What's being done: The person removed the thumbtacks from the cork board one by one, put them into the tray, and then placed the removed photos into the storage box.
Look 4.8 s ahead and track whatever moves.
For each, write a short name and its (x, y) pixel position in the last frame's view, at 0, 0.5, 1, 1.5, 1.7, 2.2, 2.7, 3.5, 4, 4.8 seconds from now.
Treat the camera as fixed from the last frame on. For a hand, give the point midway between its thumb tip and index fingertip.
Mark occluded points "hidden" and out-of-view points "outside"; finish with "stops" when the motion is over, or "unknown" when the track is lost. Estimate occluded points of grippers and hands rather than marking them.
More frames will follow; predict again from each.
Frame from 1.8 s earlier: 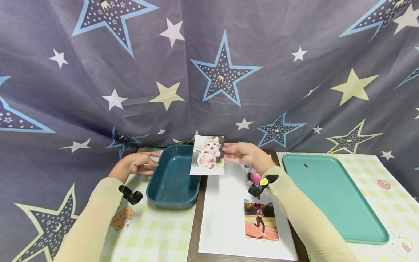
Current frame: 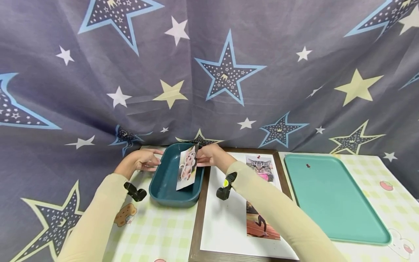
white kitten photo: (187, 167) (183, 170) (181, 173) (178, 176) (177, 176) (177, 177) stops
right hand: (191, 156) (192, 156) (190, 158) (188, 161) (187, 161) (185, 163) stops

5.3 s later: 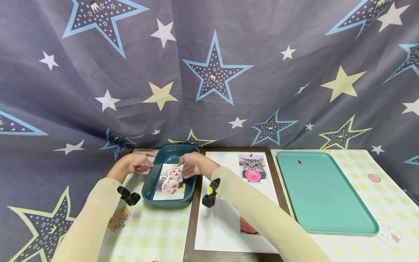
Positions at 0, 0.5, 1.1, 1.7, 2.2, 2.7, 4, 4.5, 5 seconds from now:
left hand: (150, 161) (149, 162) (160, 147) (218, 153) (246, 168) (244, 171) (246, 176) stops
right hand: (177, 165) (173, 164) (184, 153) (217, 137) (240, 136) (247, 141) (244, 154) stops

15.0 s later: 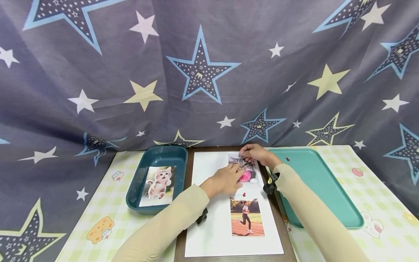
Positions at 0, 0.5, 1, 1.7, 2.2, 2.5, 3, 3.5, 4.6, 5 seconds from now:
red thumbtack: hidden hidden (240, 155) (257, 155) (273, 156) (278, 157) (287, 159) (294, 161) stops
right hand: (235, 154) (234, 154) (234, 151) (248, 151) (263, 152) (268, 153) (277, 155) (287, 156) (288, 159) (288, 160)

